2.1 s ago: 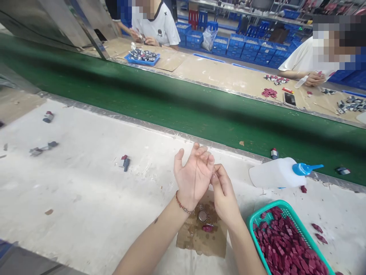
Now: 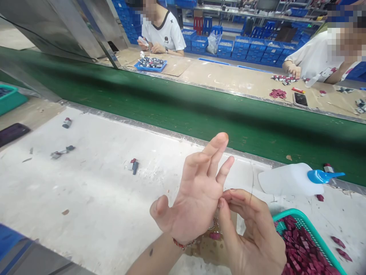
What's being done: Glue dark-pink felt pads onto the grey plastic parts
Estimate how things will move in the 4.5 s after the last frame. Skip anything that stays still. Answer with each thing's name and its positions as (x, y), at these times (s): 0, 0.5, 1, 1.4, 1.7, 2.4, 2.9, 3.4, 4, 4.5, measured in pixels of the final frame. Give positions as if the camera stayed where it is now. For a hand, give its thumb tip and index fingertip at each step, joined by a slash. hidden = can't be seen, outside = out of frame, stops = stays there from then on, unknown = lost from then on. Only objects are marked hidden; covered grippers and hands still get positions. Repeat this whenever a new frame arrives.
left hand: (165, 184)/(202, 160) (167, 188)/(215, 164) (176, 156)/(204, 149) (180, 150)/(198, 143) (177, 149)/(195, 144) (181, 149)/(198, 143) (189, 150)/(189, 143) (187, 148)/(193, 152) (193, 152)/(198, 158) (199, 153)/(204, 160)
right hand: (222, 200)/(226, 193) (226, 199)/(229, 194) (226, 194)/(231, 193) (223, 189)/(230, 190) (219, 190)/(224, 184) (219, 187)/(232, 191) (221, 181)/(217, 182) (227, 193)/(219, 187) (224, 204)/(215, 207) (226, 201)/(218, 205)

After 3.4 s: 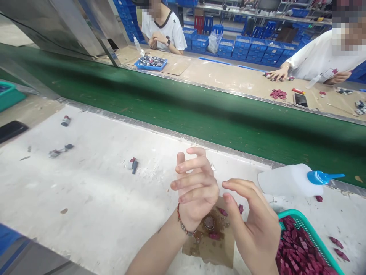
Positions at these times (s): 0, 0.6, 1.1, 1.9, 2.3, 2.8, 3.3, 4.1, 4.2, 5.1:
left hand: (188, 148)/(194, 152) (193, 152)/(199, 158) (199, 153)/(204, 161) (196, 153)/(200, 162) (190, 152)/(195, 160) (193, 152)/(196, 160) (196, 154)/(201, 157) (204, 155)/(210, 161) (206, 156)/(213, 162) (201, 162)/(209, 170)
right hand: (227, 194)/(220, 188) (224, 204)/(216, 208) (227, 201)/(218, 206) (229, 206)/(222, 200) (226, 204)/(218, 195) (230, 203)/(219, 196) (233, 202)/(230, 188) (231, 204)/(227, 207) (231, 203)/(226, 209) (232, 198)/(224, 203)

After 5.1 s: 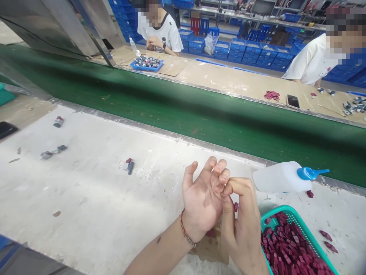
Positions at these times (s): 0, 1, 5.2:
left hand: (197, 161)/(204, 167) (182, 153)/(189, 164) (264, 237)/(271, 231)
right hand: (226, 193)/(218, 198) (221, 202)/(206, 190) unknown

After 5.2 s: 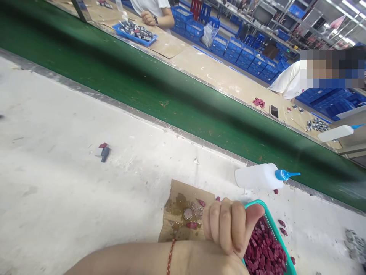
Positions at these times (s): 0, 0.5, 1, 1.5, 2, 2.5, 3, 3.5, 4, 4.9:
left hand: (245, 226)/(248, 221) (247, 220)/(261, 234) (255, 224)/(257, 247) (226, 238)/(215, 263) (181, 218)/outside (172, 188)/(167, 224) (168, 191)/(167, 218) (171, 145)/(158, 162) (169, 142)/(155, 165) (171, 137)/(183, 144)

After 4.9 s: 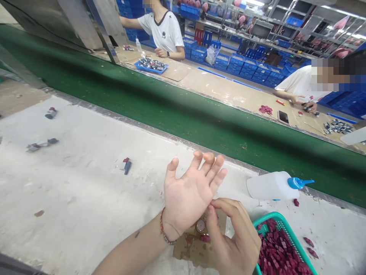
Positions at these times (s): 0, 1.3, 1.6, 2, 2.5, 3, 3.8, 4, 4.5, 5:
left hand: (182, 151)/(192, 156) (191, 158)/(194, 164) (192, 160)/(197, 173) (195, 161)/(195, 178) (199, 162)/(197, 184) (199, 162)/(198, 184) (183, 159)/(183, 182) (183, 161)/(180, 183) (163, 168)/(180, 189) (171, 167)/(188, 186)
right hand: (213, 207)/(207, 208) (217, 211)/(212, 208) (217, 219)/(208, 213) (213, 221)/(208, 219) (213, 220)/(211, 227) (216, 222)/(211, 228) (213, 218)/(210, 217) (213, 220)/(207, 217) (210, 221)/(207, 222) (216, 222)/(208, 222)

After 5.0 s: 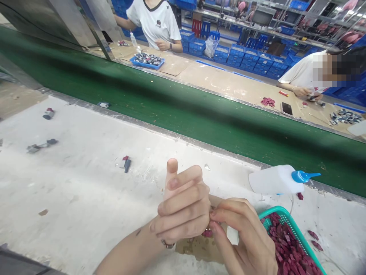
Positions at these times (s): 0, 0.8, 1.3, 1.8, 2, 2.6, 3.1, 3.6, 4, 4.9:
left hand: (169, 163)/(186, 183) (176, 156)/(169, 176) (174, 154)/(159, 177) (181, 152)/(165, 178) (180, 155)/(171, 177) (179, 152)/(180, 174) (175, 147)/(186, 151) (177, 148)/(204, 155) (173, 153)/(191, 172) (188, 155)/(193, 166)
right hand: (215, 219)/(207, 220) (213, 217)/(207, 220) (203, 219)/(202, 222) (199, 221)/(203, 227) (204, 221)/(203, 225) (204, 215)/(204, 223) (205, 211)/(209, 204) (212, 210)/(209, 198) (212, 210)/(207, 201) (214, 201)/(206, 192)

